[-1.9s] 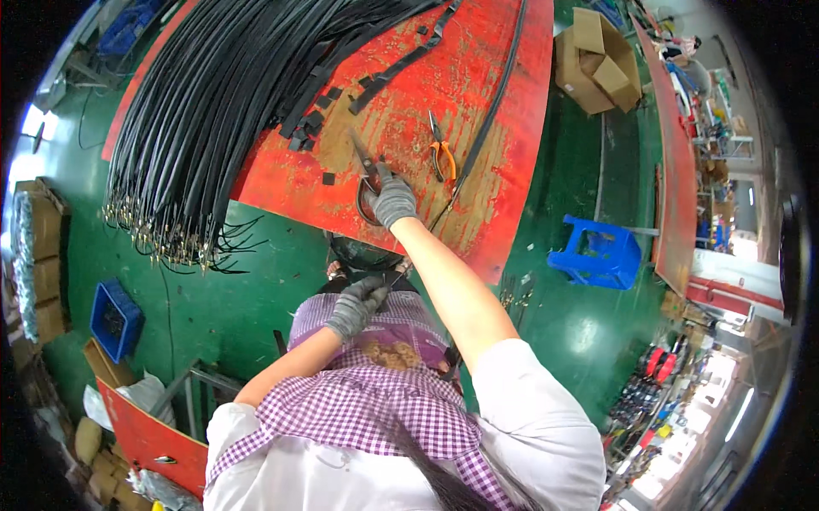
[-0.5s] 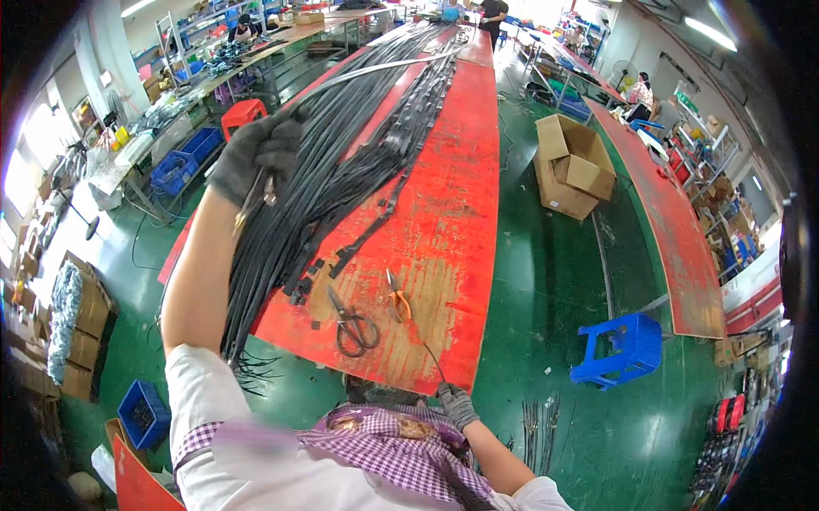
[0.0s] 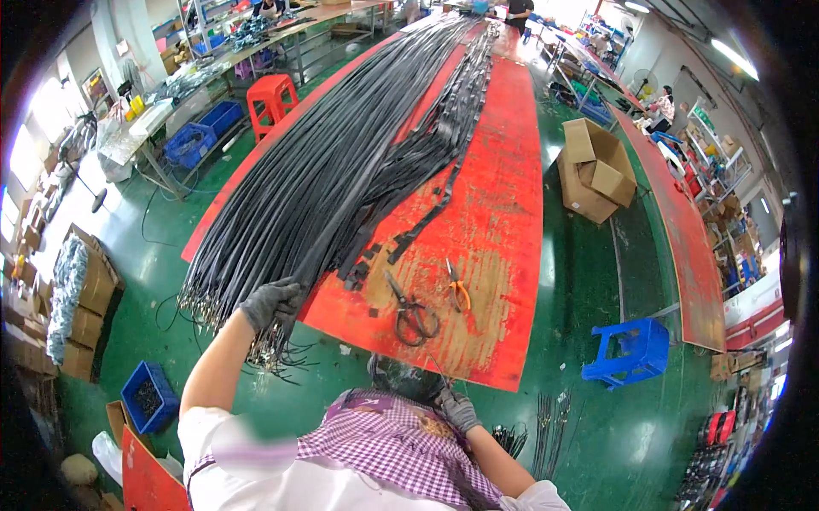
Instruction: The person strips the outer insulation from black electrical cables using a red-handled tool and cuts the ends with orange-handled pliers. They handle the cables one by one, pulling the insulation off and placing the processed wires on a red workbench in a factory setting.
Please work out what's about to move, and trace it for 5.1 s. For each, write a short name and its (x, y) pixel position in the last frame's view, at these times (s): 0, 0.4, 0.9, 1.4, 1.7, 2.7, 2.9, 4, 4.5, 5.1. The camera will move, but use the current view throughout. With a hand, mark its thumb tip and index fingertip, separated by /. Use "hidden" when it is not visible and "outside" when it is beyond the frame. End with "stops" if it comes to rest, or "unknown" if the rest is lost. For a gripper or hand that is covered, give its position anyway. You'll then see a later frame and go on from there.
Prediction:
black sleeved cable assembly: (346, 211) (309, 267) (312, 278) hidden hidden hidden hidden hidden hidden hidden
long flat black sleeve: hidden hidden hidden hidden hidden hidden hidden (404, 244) (426, 185) (506, 139)
thin pull wire with green loop: (448, 387) (457, 380) (470, 370) (469, 375) (467, 379) (464, 385) (453, 381) hidden hidden hidden
left hand: (297, 285)/(303, 286) (281, 337)/(280, 333) (286, 371)/(283, 361) (274, 383)/(271, 380) (289, 337)/(279, 331) (288, 347)/(283, 344) (351, 369)/(357, 360) (363, 315)/(361, 313) (373, 316)/(370, 313) (360, 313)/(357, 312)
right hand: (444, 394)/(441, 400) (427, 408)/(426, 399) (421, 405)/(424, 410) (417, 402)/(420, 407) (420, 405)/(424, 411) (415, 405)/(416, 414) (398, 409)/(397, 409) (390, 245)/(400, 250) (417, 202)/(415, 209) (511, 183)/(505, 188)

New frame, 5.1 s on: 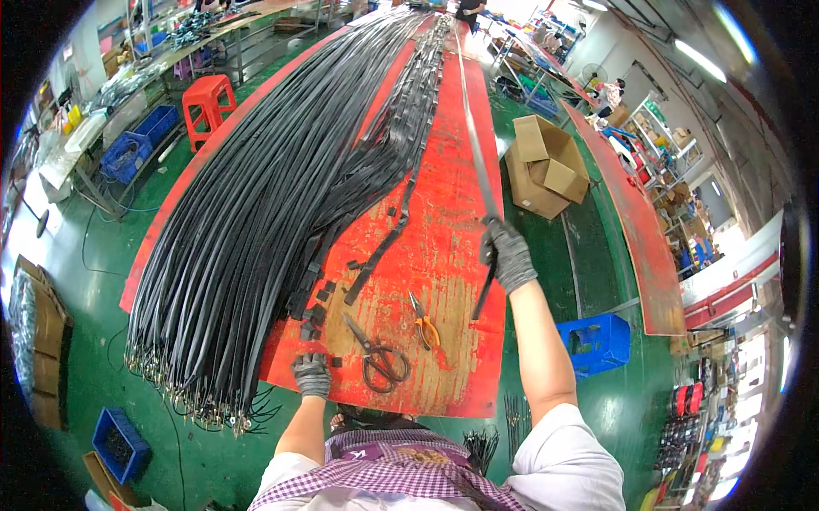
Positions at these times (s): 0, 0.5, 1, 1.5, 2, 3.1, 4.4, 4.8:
long flat black sleeve: (477, 160) (450, 211) (463, 230) stops
black cable with metal terminal: hidden hidden hidden hidden hidden (486, 495) (509, 472) (508, 473)
left hand: (321, 360)/(318, 358) (324, 364)/(319, 357) (341, 388)/(339, 387) (451, 482)/(447, 475) (494, 494)/(489, 489) (494, 481)/(489, 475) (508, 469)/(506, 470) (504, 467)/(502, 467)
right hand: (492, 221)/(483, 225) (450, 341)/(449, 349) (371, 446)/(364, 438) unknown

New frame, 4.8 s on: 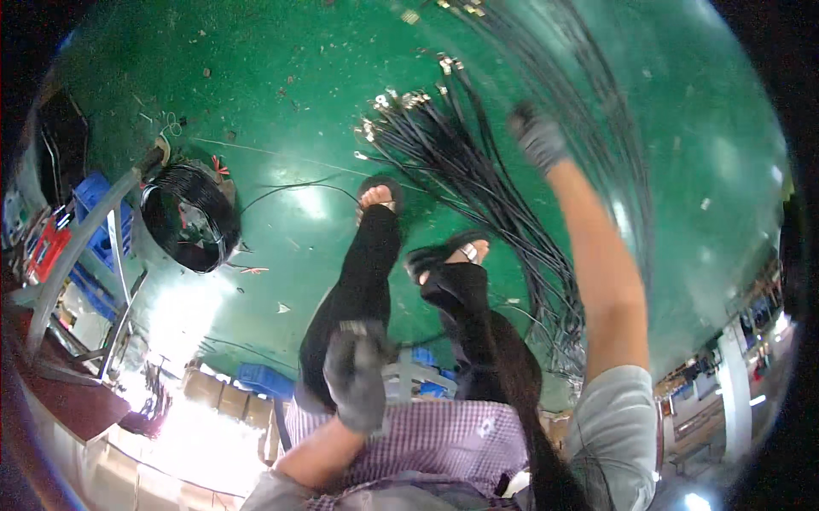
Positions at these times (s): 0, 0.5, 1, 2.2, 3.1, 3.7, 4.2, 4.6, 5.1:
black cable with metal terminal: (420, 342) outside hidden hidden hidden hidden hidden hidden hidden
thin gray cable with brass fitting: (518, 118) outside hidden hidden hidden hidden hidden hidden hidden
left hand: (369, 338)/(372, 332) (117, 499)/(131, 502) unknown
right hand: (522, 127)/(520, 114) outside unknown

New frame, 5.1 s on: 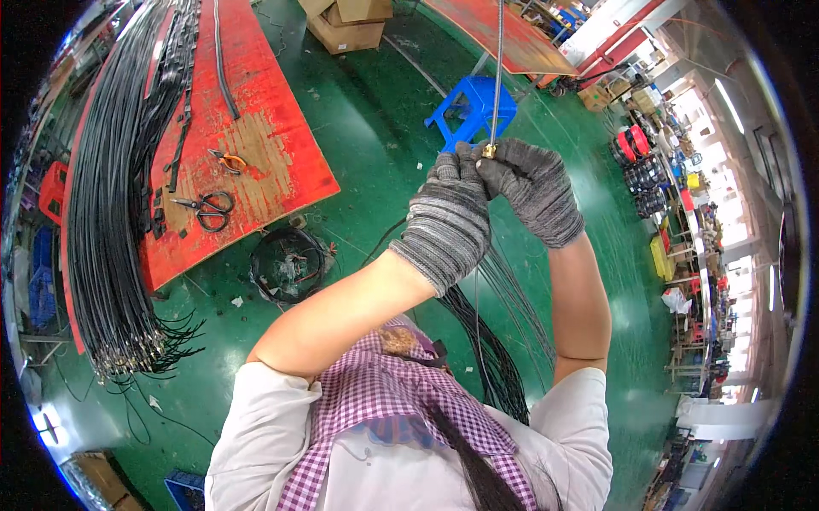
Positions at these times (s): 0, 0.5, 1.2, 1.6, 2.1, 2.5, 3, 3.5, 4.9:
orange-handled pliers: (228, 160) (228, 160) (228, 160) (228, 160) (228, 160) (231, 152) (187, 173) (175, 180) (175, 180)
black cable with metal terminal: (479, 172) (436, 258) (343, 248) (180, 189) (312, 282) (252, 254) (222, 262) (247, 227) (248, 294)
thin gray cable with brass fitting: (490, 152) (490, 109) (339, 102) (165, 168) (244, 244) (248, 240) (219, 247) (237, 209) (211, 259)
left hand: (476, 200)/(468, 153) (468, 148)/(489, 158) (336, 127)/(336, 108) (55, 115)/(64, 118) (246, 239)/(256, 242) (250, 265)/(246, 256) (222, 262)/(225, 257) (238, 230)/(236, 220) (216, 269)/(224, 268)
right hand: (486, 169)/(477, 157) (483, 125)/(465, 119) (334, 123)/(327, 111) (293, 264)/(289, 254) (346, 241)/(345, 233) (246, 179)/(253, 159) (195, 187)/(204, 173) (271, 267)/(264, 261) (262, 184)/(269, 190)

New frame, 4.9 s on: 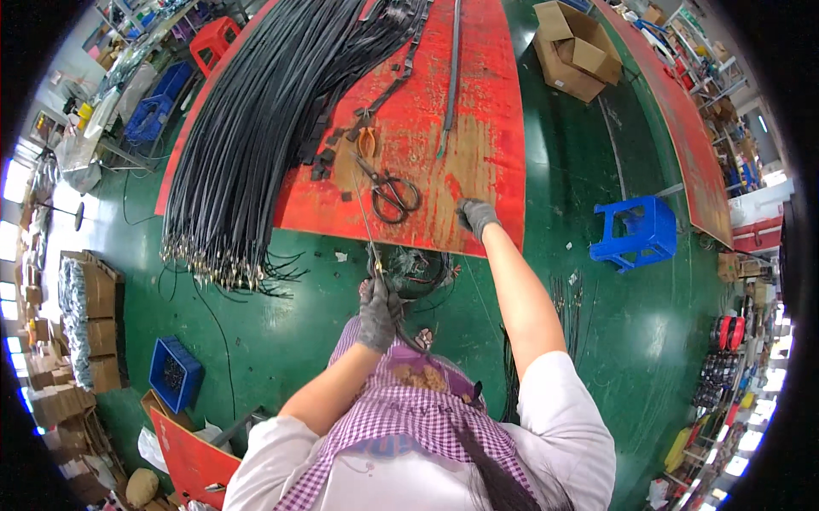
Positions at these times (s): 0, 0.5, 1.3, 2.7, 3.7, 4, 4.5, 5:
thin pull wire with green loop: (461, 243) (435, 199) (458, 193) (458, 193) (494, 197) (471, 198) (474, 223) (509, 233)
black cable with metal terminal: (397, 326) (377, 270) (437, 293) (480, 262) (423, 261) (427, 273) (466, 237) (513, 255)
thin gray cable with brass fitting: (377, 266) (371, 230) (417, 246) (491, 230) (431, 248) (435, 262) (481, 225) (529, 249)
left hand: (378, 280)/(387, 284) (368, 236)/(377, 243) (421, 256)/(427, 262) (490, 232)/(493, 242) (425, 255)/(428, 259) (430, 269)/(432, 273) (472, 239)/(474, 236) (517, 255)/(516, 257)
right hand: (455, 203)/(458, 214) (436, 172)/(440, 188) (459, 228)/(465, 223) (493, 250)/(497, 238) (487, 201)/(487, 193) (465, 205)/(463, 196) (472, 234)/(470, 225) (531, 261)/(524, 248)

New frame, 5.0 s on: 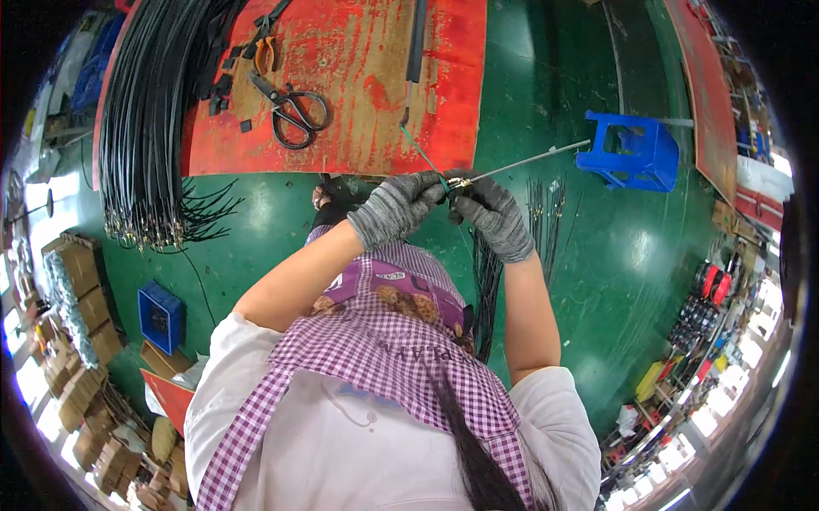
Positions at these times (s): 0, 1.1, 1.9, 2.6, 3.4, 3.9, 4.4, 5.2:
long flat black sleeve: (417, 41) (417, 41) (397, 30) (393, 30) (380, 20) (375, 21) (374, 16) (378, 30)
thin pull wire with green loop: (429, 161) (469, 187) (331, 172) (334, 152) (333, 90) (367, 103) (365, 85) hidden
black cable with metal terminal: (435, 192) (448, 246) (351, 224) (362, 202) (358, 154) (365, 115) (347, 149) (369, 118)
thin gray cable with brass fitting: (461, 183) (484, 235) (367, 187) (371, 169) (367, 96) (369, 91) (365, 81) (370, 116)
left hand: (441, 191)/(443, 190) (455, 254)/(462, 239) (397, 35)/(398, 54) (393, 34)/(395, 51) (375, 21)/(382, 34) (371, 28)/(377, 42) (370, 27)/(369, 40) (381, 43)/(383, 61)
right hand: (460, 202)/(452, 181) (463, 248)/(456, 233) (373, 198)/(357, 215) (375, 176)/(359, 190) (369, 113)/(353, 117) (361, 112)/(368, 112) (368, 100)/(358, 101) (349, 114)/(365, 121)

